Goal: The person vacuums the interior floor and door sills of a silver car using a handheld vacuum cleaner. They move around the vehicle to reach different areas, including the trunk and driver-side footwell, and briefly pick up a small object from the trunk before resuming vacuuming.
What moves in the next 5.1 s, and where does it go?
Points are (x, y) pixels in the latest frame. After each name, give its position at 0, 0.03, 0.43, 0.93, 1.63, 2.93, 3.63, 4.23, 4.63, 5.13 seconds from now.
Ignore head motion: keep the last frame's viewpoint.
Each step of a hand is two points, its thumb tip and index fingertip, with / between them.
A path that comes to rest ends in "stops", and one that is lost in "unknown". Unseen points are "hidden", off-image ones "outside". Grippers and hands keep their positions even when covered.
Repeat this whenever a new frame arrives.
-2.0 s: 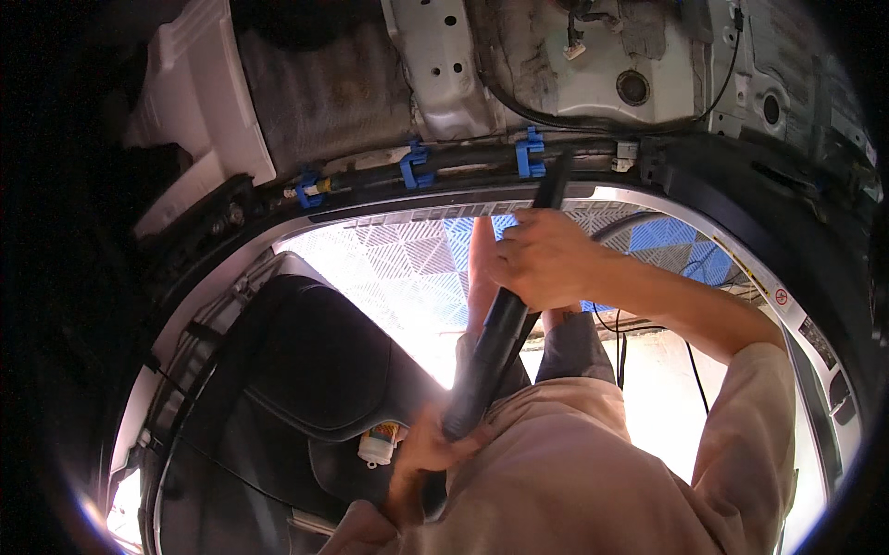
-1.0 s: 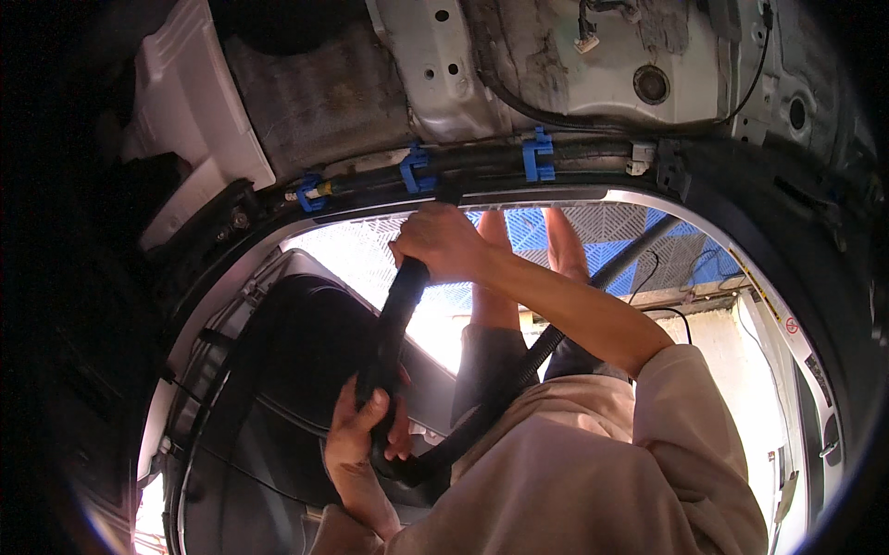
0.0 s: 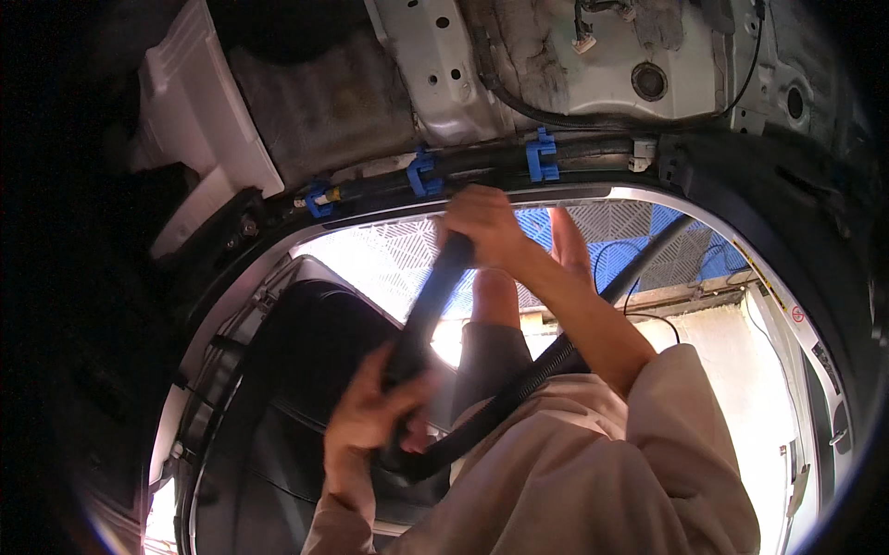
black vacuum wand with crevice nozzle and hose: (435, 291) (451, 295) (452, 296) (452, 298) (460, 306) (480, 283) (439, 281) (420, 298) (489, 316) (474, 228)
left hand: (436, 370)/(430, 361) (460, 381)/(450, 368) (460, 373)/(450, 358) (467, 384)/(457, 368) (488, 406)/(480, 373) (488, 396)/(467, 341) (442, 375)/(449, 357) (417, 376)/(433, 356) (519, 428)/(524, 392) (580, 362)/(578, 295)
right hand: (430, 258)/(437, 235) (439, 258)/(449, 235) (448, 249)/(450, 233) (449, 264)/(454, 240) (454, 280)/(444, 264) (470, 206)/(484, 222) (434, 242)/(446, 229) (422, 274)/(414, 243) (461, 268)/(461, 237) (587, 379)/(597, 279)

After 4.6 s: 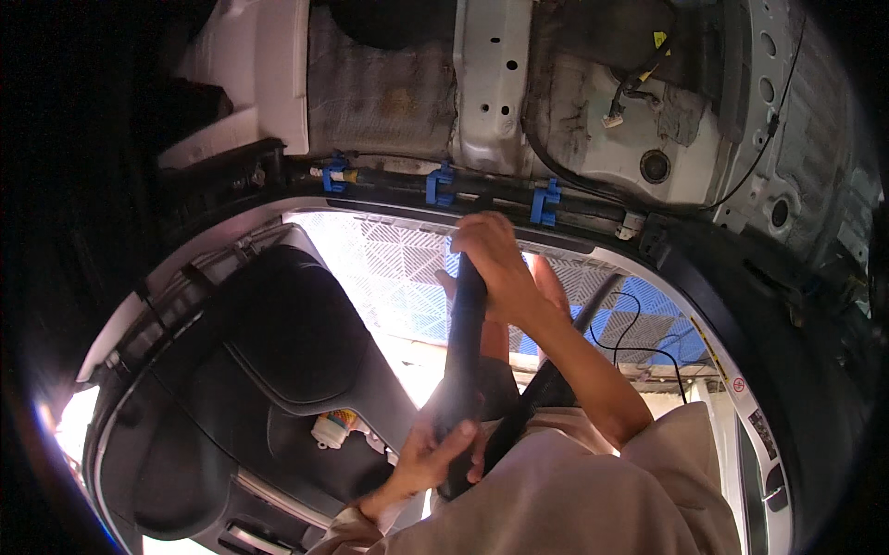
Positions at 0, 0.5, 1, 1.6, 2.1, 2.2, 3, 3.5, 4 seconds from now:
black vacuum wand with crevice nozzle and hose: (467, 319) (479, 239) (494, 260) (488, 271) (509, 237) (512, 230) (510, 213) (479, 196) (449, 204)
left hand: (472, 423)/(480, 396) (539, 376)/(547, 322) (461, 183)/(470, 202) (434, 205)/(438, 239) (454, 178)/(469, 189) (466, 170)/(479, 183) (448, 161)/(484, 169) (423, 156)/(457, 169) (388, 165)/(430, 167)
right hand: (450, 274)/(460, 247) (543, 392)/(570, 310) (547, 342)/(549, 294) (522, 368)/(542, 344) (580, 332)/(601, 297) (582, 327)/(607, 287) (558, 293)/(585, 246) (528, 254)/(548, 228) (490, 267)/(513, 233)

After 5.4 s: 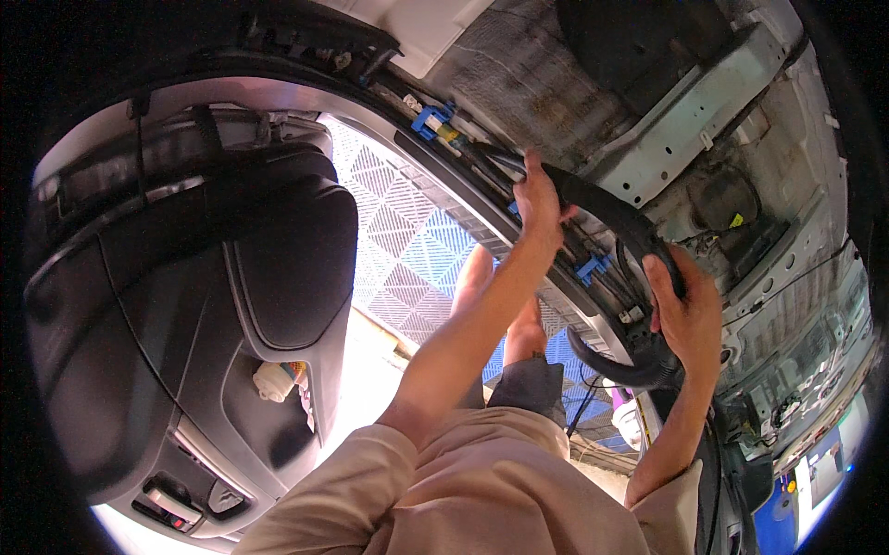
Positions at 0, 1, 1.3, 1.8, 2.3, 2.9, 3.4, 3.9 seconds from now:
black vacuum wand with crevice nozzle and hose: (594, 201) (565, 284) (552, 280) (542, 259) (561, 265) (538, 253) (535, 265) (558, 253)
left hand: (531, 147)/(550, 168) (522, 215)/(548, 227) (505, 212)/(527, 218) (501, 197)/(521, 202) (497, 183)/(520, 198) (475, 173)/(502, 181) (499, 190)/(520, 211) (509, 194)/(533, 204)
right hand: (649, 260)/(652, 270) (593, 372)/(618, 354) (575, 366)/(597, 347) (570, 339)/(592, 320) (581, 323)/(599, 304) (561, 320)/(582, 302) (548, 350)/(586, 330) (587, 335)/(616, 315)

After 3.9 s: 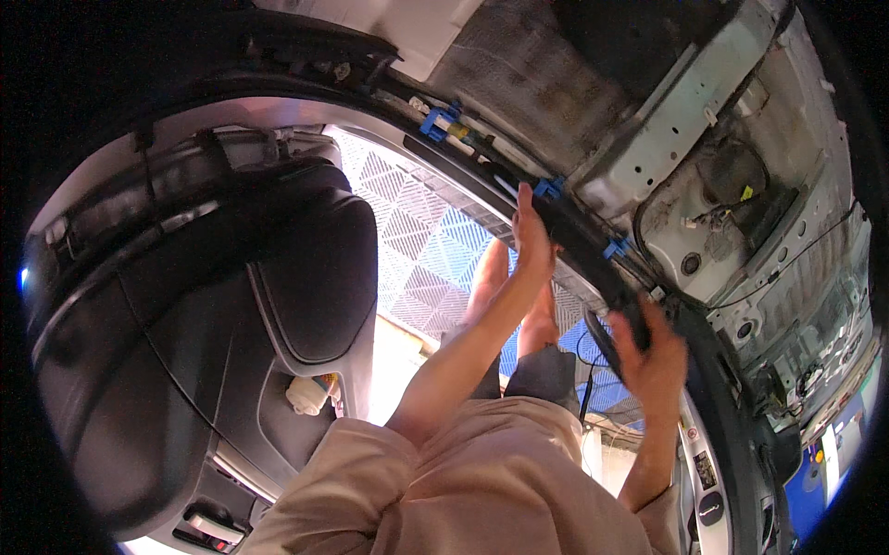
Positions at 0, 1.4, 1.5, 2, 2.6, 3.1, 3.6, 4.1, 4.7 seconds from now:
black vacuum wand with crevice nozzle and hose: (578, 241) (594, 195) (572, 221) (564, 251) (585, 250) (570, 247) (586, 281) (583, 254) (572, 300)
left hand: (523, 187)/(548, 195) (508, 155)/(539, 157) (499, 173)/(527, 169) (497, 187)/(530, 192) (511, 186)/(537, 196) (503, 179)/(532, 183) (542, 252)/(529, 223) (582, 223)/(566, 219) (583, 251)/(569, 260)
right hand: (614, 320)/(640, 297) (636, 236)/(661, 223) (609, 284)/(643, 248) (603, 320)/(628, 282) (614, 319)/(646, 286) (603, 316)/(631, 287) (610, 366)/(642, 342) (607, 325)/(647, 298) (578, 378)/(612, 351)

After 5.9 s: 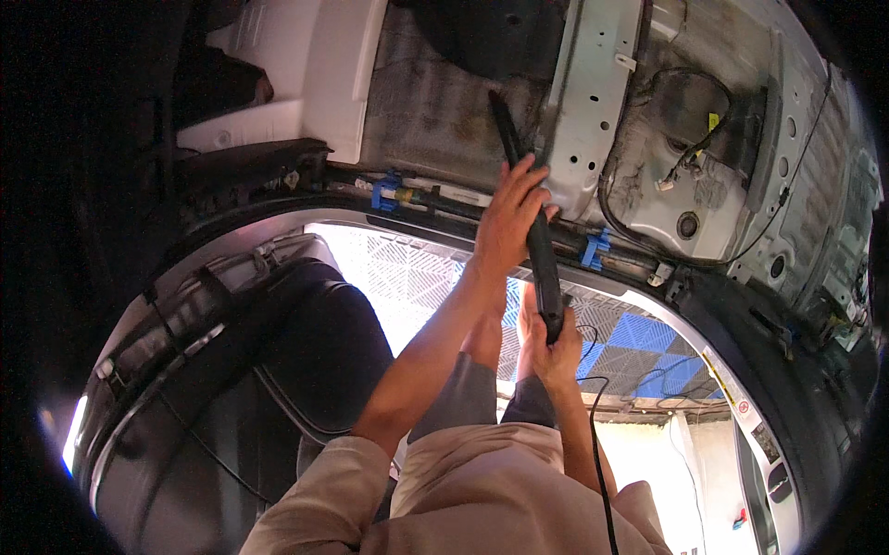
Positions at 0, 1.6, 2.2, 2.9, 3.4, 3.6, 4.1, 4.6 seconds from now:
black vacuum wand with crevice nozzle and hose: (536, 229) (512, 253) (514, 247) (528, 225) (524, 228) (521, 229) (499, 266) (485, 274)
small piece of debris: hidden hidden (418, 209) (418, 208) (441, 185) (438, 181) (478, 121) hidden
left hand: (552, 210)/(545, 200) (518, 114)/(521, 102) (425, 216)/(411, 210) (422, 214)/(414, 207) (445, 187)/(439, 189) (440, 185)/(433, 187) (468, 113)/(457, 111) (380, 117)/(372, 113)
right hand: (533, 321)/(553, 306) (510, 384)/(532, 375) (482, 339)/(501, 333) (484, 333)/(517, 296) (497, 318)/(504, 307) (501, 321)/(509, 324) (502, 370)/(524, 363) (496, 382)/(522, 355)

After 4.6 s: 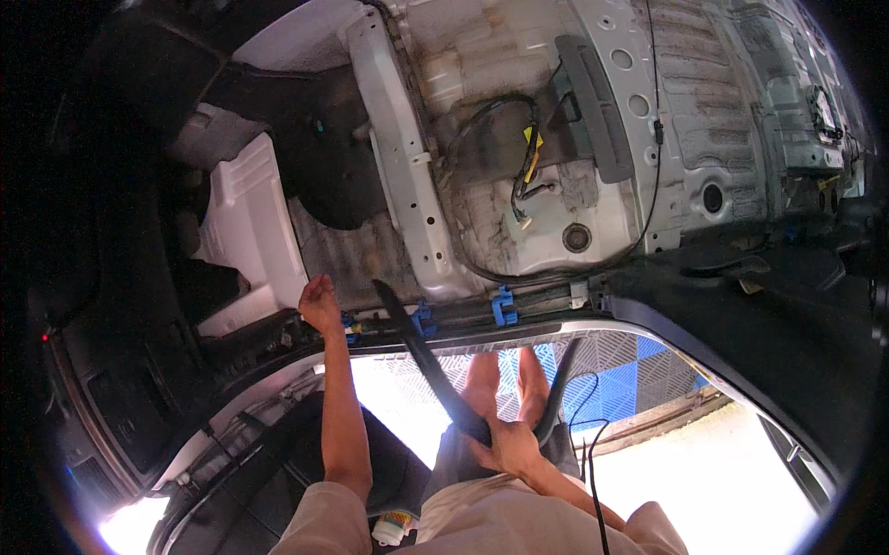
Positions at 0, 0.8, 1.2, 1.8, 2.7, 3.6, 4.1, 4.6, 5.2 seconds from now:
black vacuum wand with crevice nozzle and hose: (428, 364) (484, 119) (477, 94) (454, 101) (531, 49) (529, 102) (477, 114) (489, 133) (491, 170)
left hand: (322, 277)/(317, 276) (411, 173)/(407, 175) (410, 176)/(408, 184) (415, 180)/(412, 188) (426, 183)/(418, 197) stops
right hand: (467, 443)/(489, 414) (506, 181)/(522, 187) (502, 146)/(518, 166) (471, 154)/(497, 165) (537, 83)/(574, 104) (536, 182)/(574, 177) (503, 169)/(530, 180) (509, 202)/(537, 215) (507, 246)/(534, 247)

